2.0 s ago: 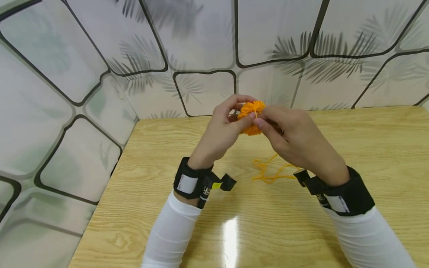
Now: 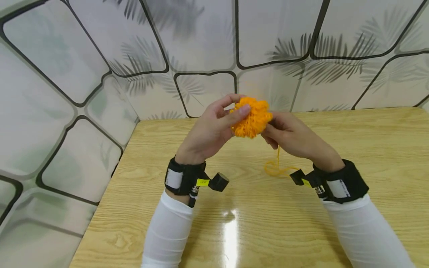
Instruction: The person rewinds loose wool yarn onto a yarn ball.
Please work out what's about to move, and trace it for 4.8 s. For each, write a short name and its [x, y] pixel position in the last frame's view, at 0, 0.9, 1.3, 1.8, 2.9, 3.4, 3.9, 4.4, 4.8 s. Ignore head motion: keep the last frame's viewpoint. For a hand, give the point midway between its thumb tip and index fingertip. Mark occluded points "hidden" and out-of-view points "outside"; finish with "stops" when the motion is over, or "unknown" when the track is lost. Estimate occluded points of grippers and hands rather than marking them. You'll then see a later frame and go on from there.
orange yarn ball: [251, 118] [243, 111] [258, 137] [247, 110] [241, 105] [260, 136] [249, 106] [248, 101] [256, 110]
left hand: [251, 108] [241, 94] [262, 118] [243, 99] [239, 95] [264, 127] [242, 100] [239, 95] [249, 104]
right hand: [257, 129] [262, 129] [269, 118] [251, 142] [249, 143] [270, 115] [249, 127] [261, 117] [263, 112]

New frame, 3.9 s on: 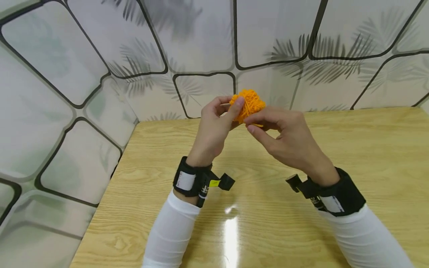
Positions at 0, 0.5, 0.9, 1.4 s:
orange yarn ball: [247, 106] [246, 101] [255, 110] [251, 122]
left hand: [241, 100] [238, 96] [247, 104] [251, 116]
right hand: [248, 127] [260, 117] [262, 113] [255, 124]

